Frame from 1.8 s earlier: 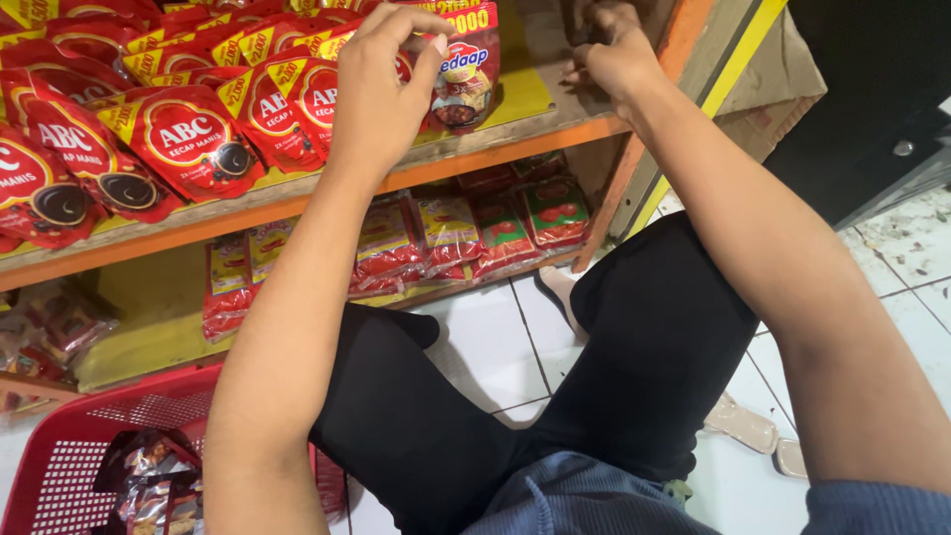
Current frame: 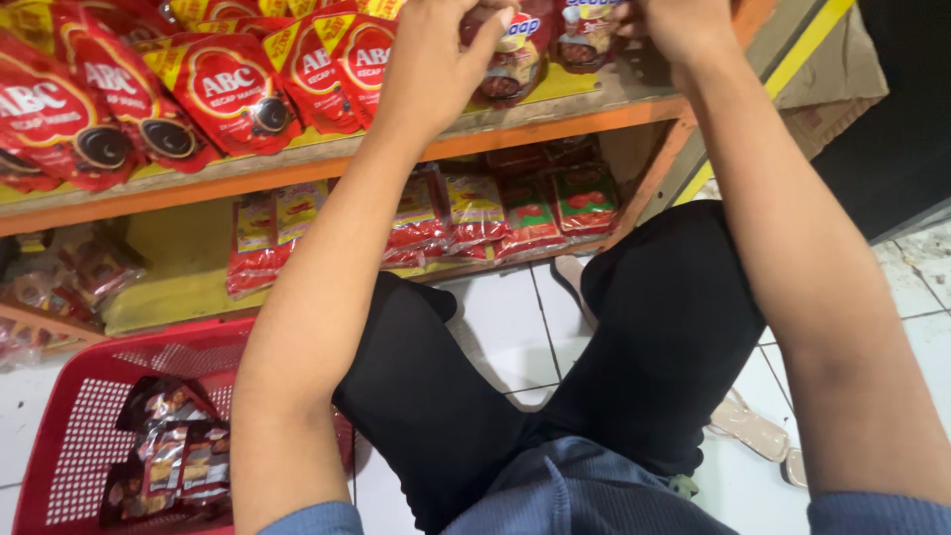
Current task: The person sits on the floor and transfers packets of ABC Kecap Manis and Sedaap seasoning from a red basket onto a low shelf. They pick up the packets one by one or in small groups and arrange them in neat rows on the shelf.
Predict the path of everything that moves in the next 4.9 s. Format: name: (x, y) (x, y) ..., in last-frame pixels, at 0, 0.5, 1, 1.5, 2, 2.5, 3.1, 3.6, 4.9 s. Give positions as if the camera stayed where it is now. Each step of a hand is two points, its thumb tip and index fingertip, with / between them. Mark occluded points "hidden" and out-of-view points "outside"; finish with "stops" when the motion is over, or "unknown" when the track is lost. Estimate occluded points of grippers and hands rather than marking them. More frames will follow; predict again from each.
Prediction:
dark red Sedaap pouch: (510, 53) (540, 58) hidden hidden hidden hidden hidden hidden hidden
bunch of dark Sedaap pouches: (178, 453) (178, 453) (178, 453) (178, 453) (212, 414) (217, 384) (258, 377) stops
left hand: (504, 17)/(497, 2) (434, 83)/(426, 86) (185, 299)/(182, 299) (265, 350)/(259, 338) (218, 390)/(160, 399) (209, 390)/(163, 379) (238, 379)/(232, 371) (254, 371)/(249, 359) (208, 363)/(198, 358)

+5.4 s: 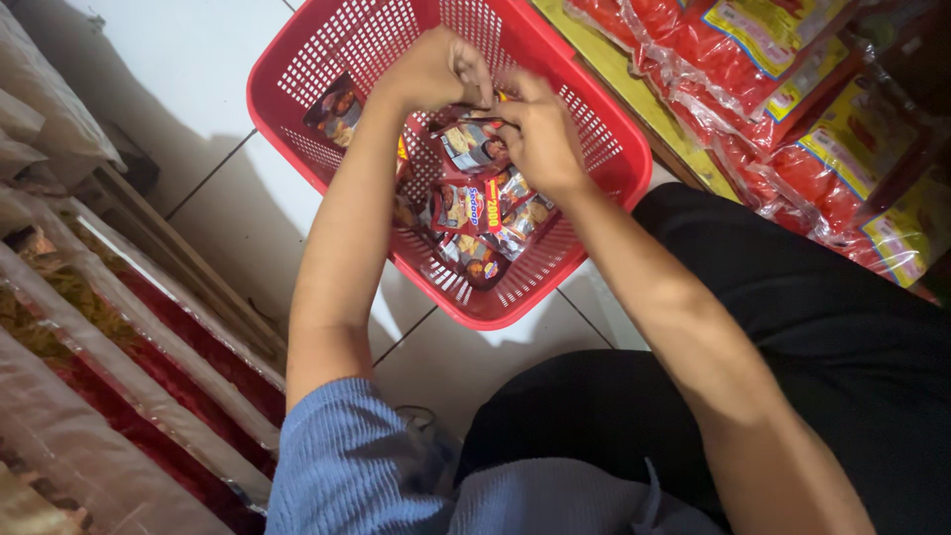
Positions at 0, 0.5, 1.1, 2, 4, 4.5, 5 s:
bunch of dark Sedaap pouches: (475, 143) (491, 151) (496, 149) (500, 156) hidden hidden hidden
left hand: (480, 104)/(485, 96) (447, 116)/(475, 100) (489, 116)/(486, 106) (463, 162)/(487, 110) unknown
right hand: (503, 128)/(492, 110) (520, 143)/(524, 129) (525, 135)/(522, 121) (535, 146)/(527, 119) outside outside outside

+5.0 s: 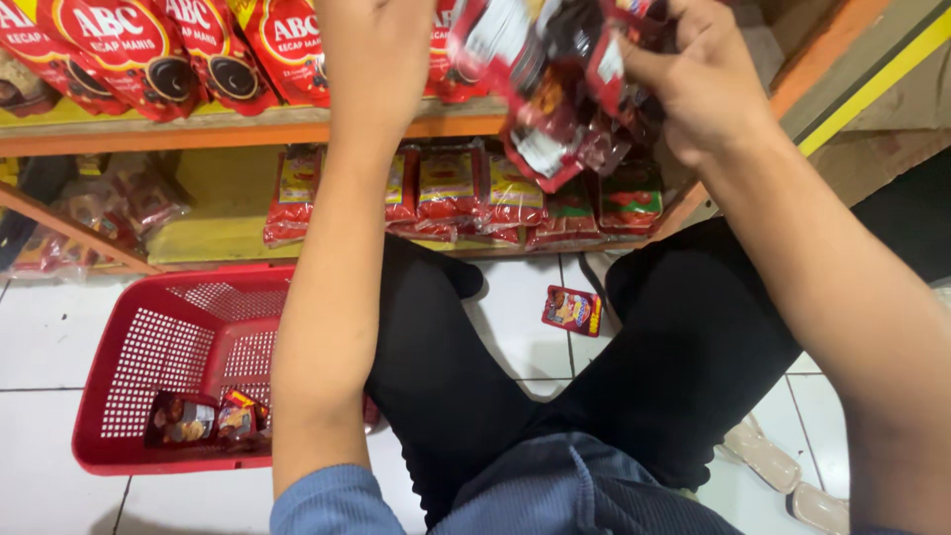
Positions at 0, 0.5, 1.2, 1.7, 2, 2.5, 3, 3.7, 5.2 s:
bunch of dark Sedaap pouches: (562, 82) (598, 28) (562, 24) (551, 30) (556, 36) (495, 32) (470, 31) (526, 34) (509, 45)
dark red Sedaap pouch: hidden hidden hidden hidden hidden (571, 42) (627, 51) (667, 37) (657, 34)
right hand: (605, 42)/(608, 10) outside outside (598, 0)/outside (591, 4)/outside outside outside outside (675, 26)/(687, 21)

